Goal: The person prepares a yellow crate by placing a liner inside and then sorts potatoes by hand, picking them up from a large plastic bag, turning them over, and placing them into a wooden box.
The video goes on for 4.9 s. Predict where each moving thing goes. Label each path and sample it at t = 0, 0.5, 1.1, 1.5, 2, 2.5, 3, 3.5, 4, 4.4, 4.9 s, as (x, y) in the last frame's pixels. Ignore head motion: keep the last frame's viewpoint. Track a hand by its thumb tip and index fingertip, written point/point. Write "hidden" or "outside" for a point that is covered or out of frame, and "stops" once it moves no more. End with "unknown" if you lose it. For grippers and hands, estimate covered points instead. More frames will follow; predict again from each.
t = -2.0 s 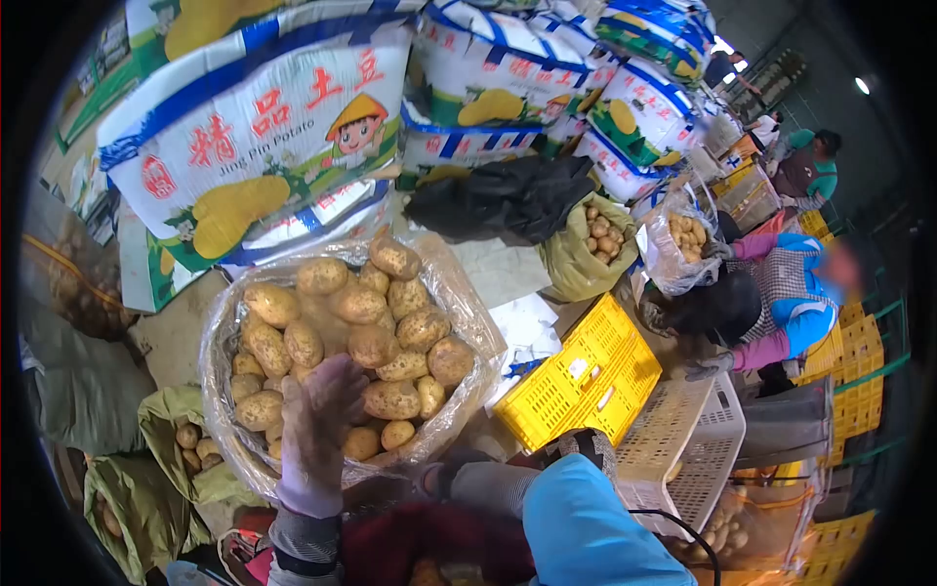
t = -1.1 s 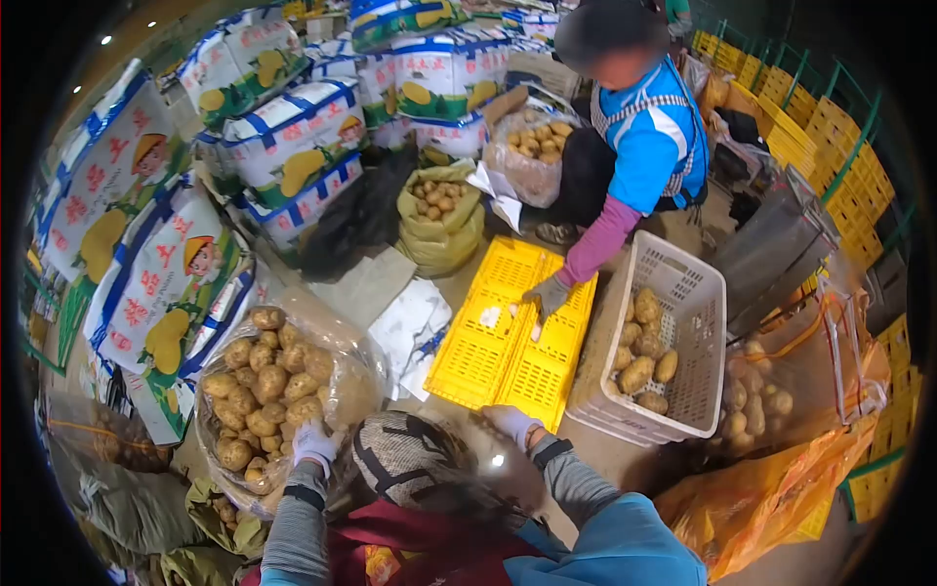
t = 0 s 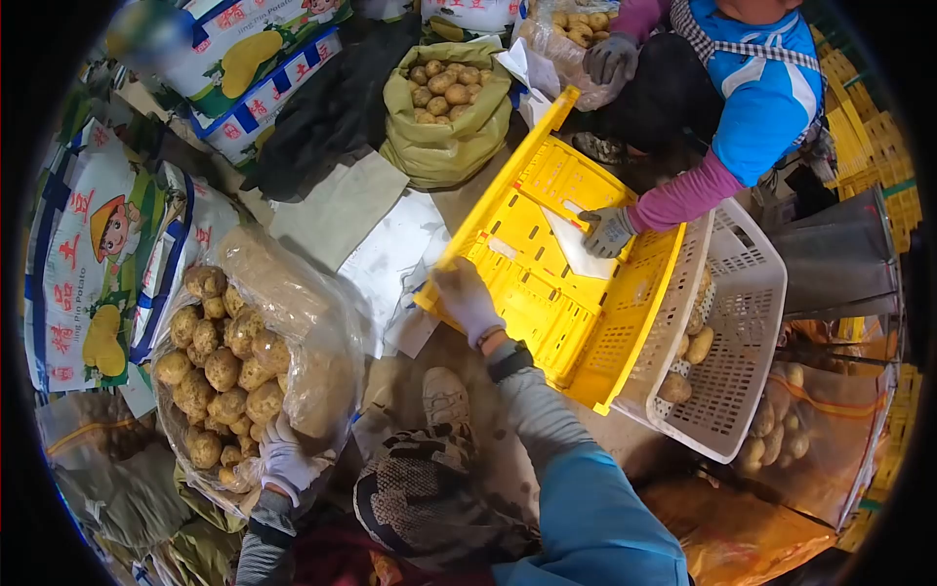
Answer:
yellow folding crate: (553, 264) (546, 236) (532, 235) (522, 236) (534, 246) (549, 253) (565, 270) (565, 352) (598, 303) stops
black mesh liner: (329, 110) (329, 110) (329, 110) (329, 110) (329, 110) (329, 110) (329, 110) (329, 110) (509, 238) (579, 236) (584, 247)
white paper sheet: (395, 271) (395, 271) (395, 271) (397, 259) (399, 228) (387, 271) stops
left hand: (330, 457)/(280, 410) (434, 304)/(441, 269) (401, 341)/(392, 324) (387, 328)/(397, 333) (348, 269)/(358, 261) (403, 418)/(405, 397) (243, 487)/(252, 462) (136, 553)/(139, 520) (449, 383)/(464, 383) (586, 383)/(584, 358) (601, 425)/(586, 394)
right hand: (435, 275)/(451, 267) (493, 265)/(508, 252) (518, 335)/(526, 340) (518, 356)/(515, 339) (525, 365)/(520, 353) (524, 377)/(522, 365) (514, 376)/(518, 370) (529, 447)/(524, 416) (639, 372)/(668, 338) (643, 421)/(660, 396) (585, 479)/(607, 454)

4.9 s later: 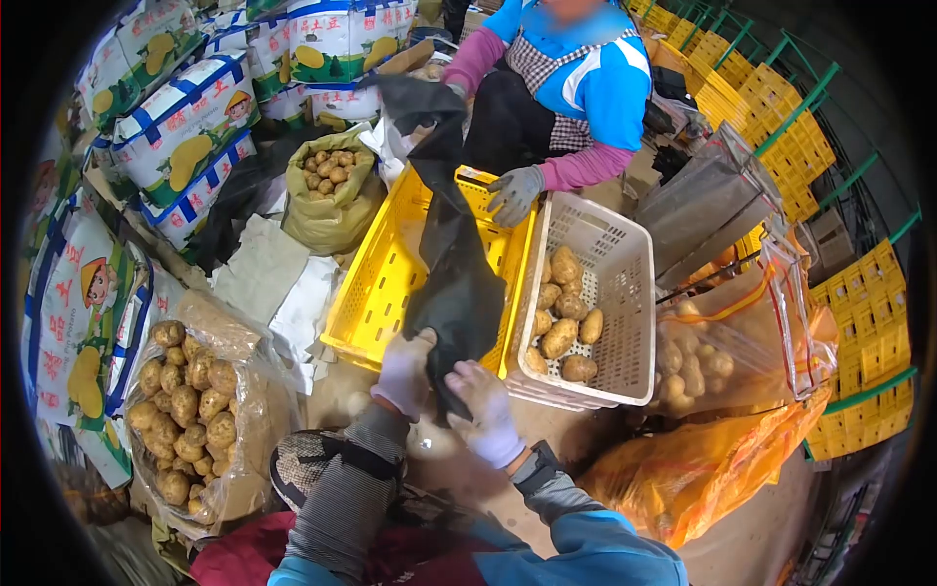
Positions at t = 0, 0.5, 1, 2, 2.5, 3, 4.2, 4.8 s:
black mesh liner: (457, 271) (439, 256) (439, 277) (453, 303) (447, 291) (437, 244) (406, 284) (417, 287)
left hand: (444, 348)/(434, 337) (470, 364)/(467, 344) (401, 341)/(405, 330) (470, 409)/(476, 392) (442, 370)/(432, 360) (392, 299)/(402, 276) (272, 310)/(280, 307) (318, 346)/(318, 338)
right hand: (457, 404)/(459, 372) (443, 383)/(450, 350) (433, 411)/(431, 383) (504, 337)/(501, 338) (452, 382)/(452, 375) (450, 329)/(433, 323) (520, 388)/(511, 384) (520, 400)/(515, 401)

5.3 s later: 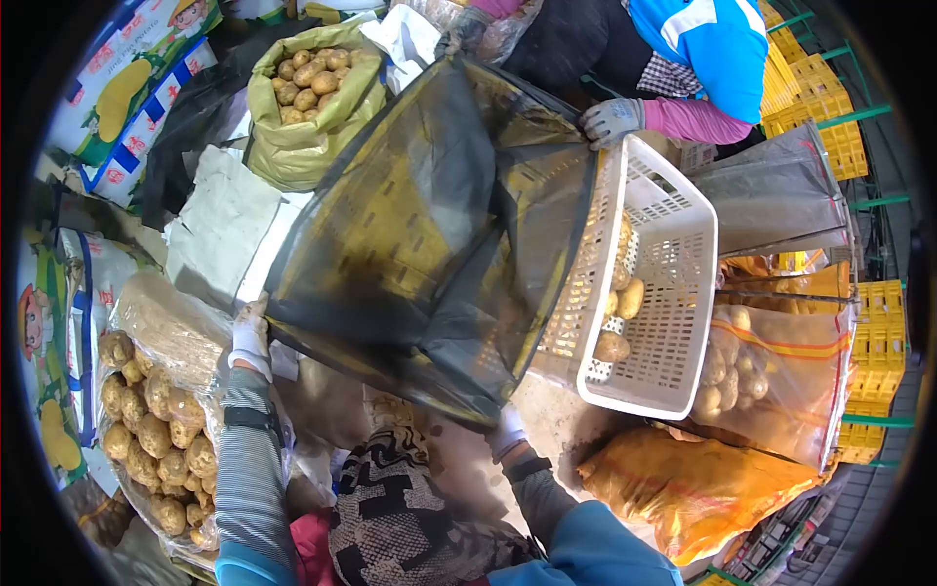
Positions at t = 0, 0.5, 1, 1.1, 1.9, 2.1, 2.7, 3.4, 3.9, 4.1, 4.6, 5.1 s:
black mesh liner: (436, 242) (443, 250) (438, 257) (438, 257) (454, 252) (441, 268) (431, 229) stops
left hand: (262, 306)/(266, 297) (287, 338)/(293, 336) (280, 346)/(286, 324) (351, 332)/(374, 318) (355, 344)/(358, 333) (168, 477)/(167, 452) unknown
right hand: (477, 406)/(474, 399) (517, 400)/(512, 394) (549, 434)/(553, 433) (529, 423)/(533, 427) (452, 354)/(457, 347) (446, 322)/(455, 311) (271, 544)/(276, 523) (368, 534)/(375, 522) (288, 478)/(295, 465) (221, 506)/(217, 505) (231, 490)/(230, 470) (236, 489)/(231, 464)

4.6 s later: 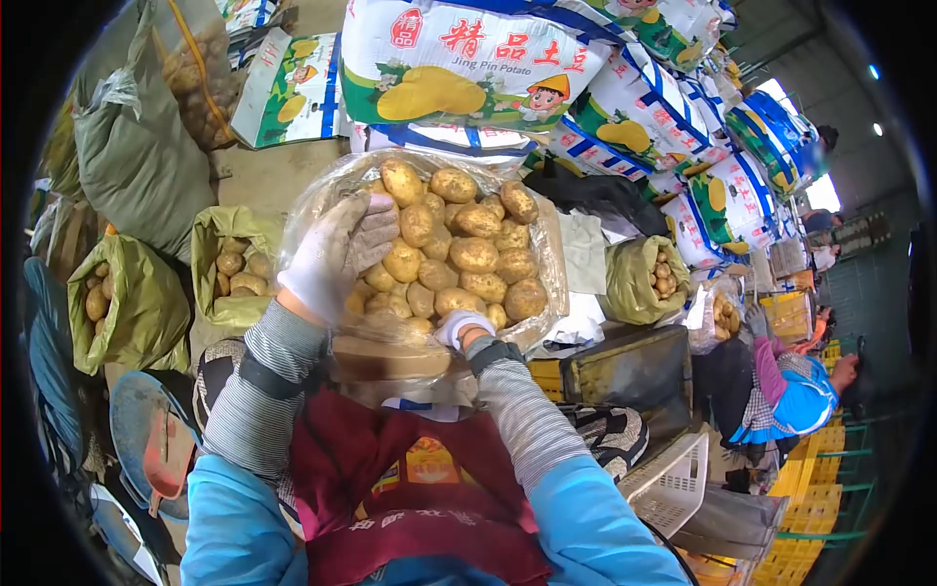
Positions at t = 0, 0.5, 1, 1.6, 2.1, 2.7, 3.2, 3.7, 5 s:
smooth yellow potato: hidden hidden hidden hidden hidden (497, 288) (494, 270) (494, 296) (607, 374)
left hand: (358, 199)/(383, 202) (383, 196)/(414, 198) (412, 193)/(443, 200) (418, 188)/(451, 195) (444, 194)/(469, 203) (467, 224)/(474, 234) (542, 273)/(553, 261) (548, 285)/(550, 280) (418, 175)/(442, 174)
right hand: (435, 335)/(441, 326) (433, 339)/(441, 325) (431, 339)/(437, 321) (437, 340)/(444, 329) (431, 342)/(436, 325) (540, 297)/(518, 281) (547, 302)/(572, 261) (568, 295)/(552, 276) (511, 208)/(531, 188)

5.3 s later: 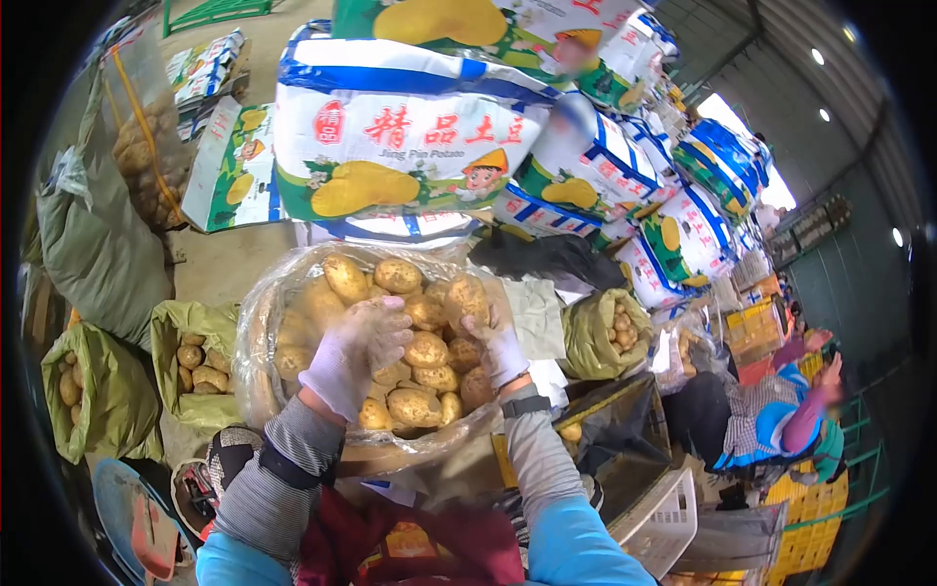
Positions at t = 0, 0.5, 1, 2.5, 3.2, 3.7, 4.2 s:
oblong brown potato: (467, 300) (749, 481) hidden hidden hidden hidden hidden
large speckled potato: (425, 350) hidden hidden (442, 374) (444, 374) (448, 387) (467, 381)
left hand: (375, 309)/(398, 302) (390, 314)/(411, 312) (366, 324)/(386, 327) (439, 423)/(439, 374) (452, 380)/(443, 364) (434, 417)/(436, 363) (439, 364)/(459, 370)
right hand: (468, 318)/(472, 291) (747, 495)/(746, 479) outside (435, 425)/(465, 357) (470, 396)/(481, 374) (464, 416)/(498, 367) (556, 422)/(537, 396)

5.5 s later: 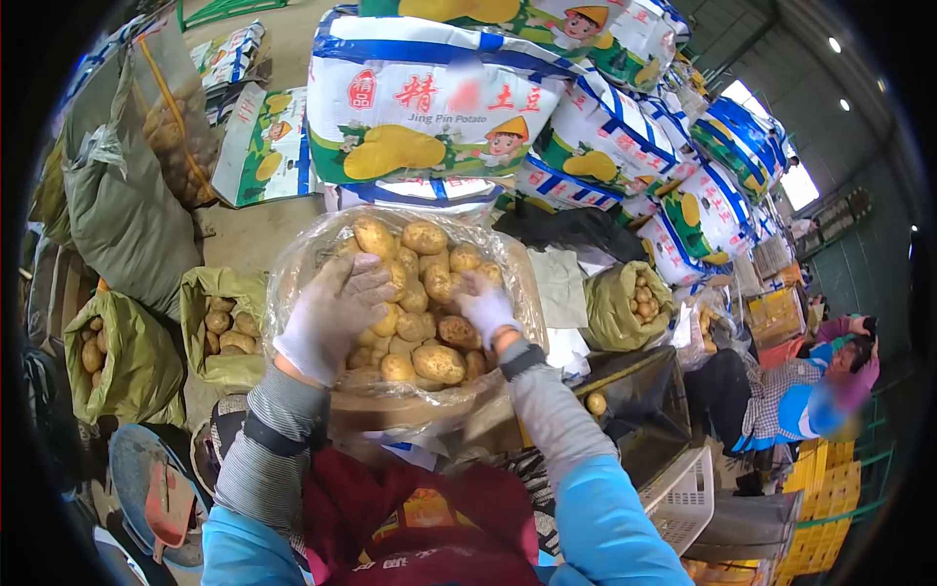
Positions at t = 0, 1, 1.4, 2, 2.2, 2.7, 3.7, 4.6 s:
large speckled potato: (468, 287) (468, 325) (463, 308) (486, 308) (479, 314) (477, 324) (470, 320) hidden
left hand: (351, 264)/(375, 257) (472, 345)/(464, 309) (473, 341)/(471, 298) (461, 329)/(483, 283) (453, 298)/(468, 274) (453, 300)/(454, 292) (455, 301)/(457, 300) (469, 319)/(467, 294)
right hand: (459, 291)/(465, 275) (506, 298)/(530, 269) (499, 302)/(489, 291) (496, 334)/(515, 282) (491, 338)/(507, 293) (466, 342)/(487, 303) (489, 331)/(494, 301) (508, 322)/(478, 307)

